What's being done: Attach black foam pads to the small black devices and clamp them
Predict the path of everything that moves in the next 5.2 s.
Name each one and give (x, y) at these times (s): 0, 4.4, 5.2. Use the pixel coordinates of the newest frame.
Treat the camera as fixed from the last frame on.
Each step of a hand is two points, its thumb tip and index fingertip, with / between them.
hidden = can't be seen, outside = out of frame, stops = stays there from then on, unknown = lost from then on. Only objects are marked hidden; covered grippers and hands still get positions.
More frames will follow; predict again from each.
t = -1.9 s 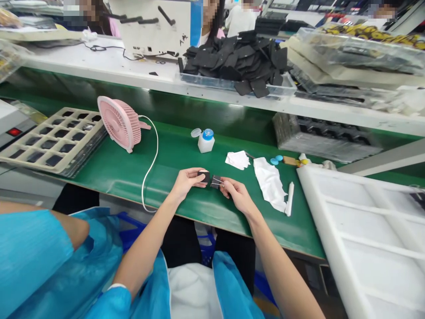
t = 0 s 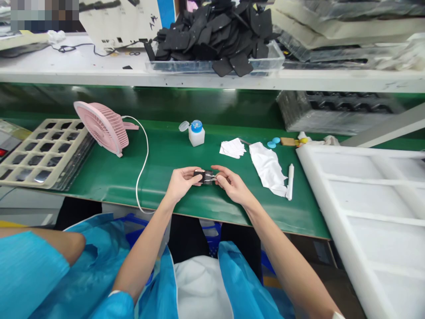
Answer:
small black device with foam pad: (200, 177) (210, 183) (205, 191)
black binder clip: (209, 177) (198, 187) (193, 189)
black binder clip: hidden (284, 212) (219, 192)
left hand: (206, 176)/(202, 170) (216, 180)/(213, 179) (210, 192)/(208, 185)
right hand: (217, 175)/(211, 168) (277, 214)/(265, 211) (227, 190)/(216, 185)

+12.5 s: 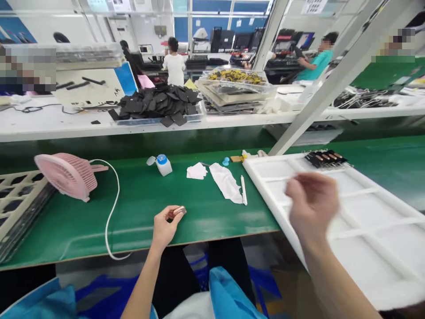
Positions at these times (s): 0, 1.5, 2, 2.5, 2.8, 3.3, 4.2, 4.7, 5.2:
small black device with rose-gold rim: (179, 211) (177, 200) (182, 201) (186, 204) (191, 208) (188, 224) (189, 228) stops
black foam pad: hidden (185, 203) (187, 201) (188, 203) (203, 205) (190, 219) (188, 219) (185, 221) (185, 221)
left hand: (183, 211)/(181, 208) (178, 200)/(175, 198) (184, 199)/(181, 197) (188, 204)/(185, 198) (191, 213)/(189, 206) (186, 230)/(191, 230) (185, 229)/(184, 228) (185, 235)/(185, 237) (186, 234)/(186, 237)

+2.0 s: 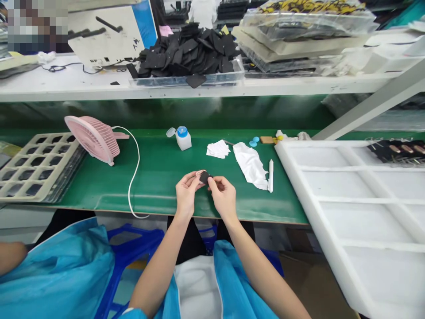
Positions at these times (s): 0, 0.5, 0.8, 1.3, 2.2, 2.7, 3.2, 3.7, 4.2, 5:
small black device with rose-gold rim: (201, 177) (205, 180) (211, 186) (208, 202) (209, 207) (208, 207) (210, 206) (201, 197) (201, 194) (202, 201)
black foam pad: (205, 177) (207, 180) (223, 184) (211, 197) (208, 197) (205, 198) (204, 199) (202, 186) (210, 190) (211, 199)
left hand: (203, 176)/(199, 173) (207, 181)/(204, 174) (210, 191)/(209, 183) (204, 207)/(212, 209) (204, 206)/(204, 206) (204, 212)/(203, 215) (205, 211)/(205, 215) (199, 203)/(203, 207) (199, 201)/(202, 207) (203, 204)/(199, 192)
right hand: (209, 177)/(210, 183) (211, 181)/(212, 182) (226, 183)/(229, 182) (214, 200)/(211, 204) (212, 205)/(209, 205) (208, 204)/(205, 206) (206, 204)/(203, 205) (206, 201)/(204, 191) (205, 199)/(216, 196) (207, 208)/(206, 195)

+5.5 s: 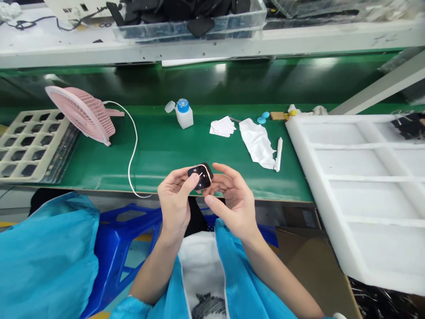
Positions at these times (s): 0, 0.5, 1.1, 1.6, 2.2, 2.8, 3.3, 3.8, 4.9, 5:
small black device with rose-gold rim: (199, 177) (204, 179) (203, 179) (208, 179) (212, 178) (217, 170) hidden hidden (211, 185) (201, 178)
black foam pad: (208, 169) (209, 174) (204, 175) (208, 177) (212, 177) (216, 172) hidden hidden (209, 187) (200, 179)
black binder clip: hidden hidden hidden hidden hidden hidden hidden outside (223, 185) (222, 187)
left hand: (198, 173)/(193, 170) (204, 184)/(198, 175) (202, 173)/(204, 174) (210, 179)/(208, 173) (214, 177)/(211, 172) (220, 173)/(213, 164) unknown
right hand: (205, 195)/(214, 165) (205, 185)/(208, 174) (214, 182)/(204, 182) (208, 181)/(209, 176) (211, 181)/(212, 174) (339, 281)/(316, 266) (367, 256)/(373, 265) outside (229, 191)/(222, 196) (230, 194)/(222, 196)

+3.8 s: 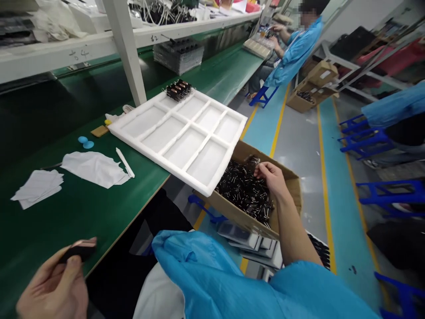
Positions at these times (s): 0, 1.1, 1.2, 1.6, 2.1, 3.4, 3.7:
black binder clip: (253, 165) (67, 276) (65, 283) (60, 291) (51, 298) (51, 299) (48, 303)
right hand: (257, 167)/(254, 171) (68, 285)/(86, 281) (70, 287)/(82, 284) (64, 300)/(74, 290) (51, 309)/(66, 295) (51, 310)/(68, 295) (48, 313)/(67, 297)

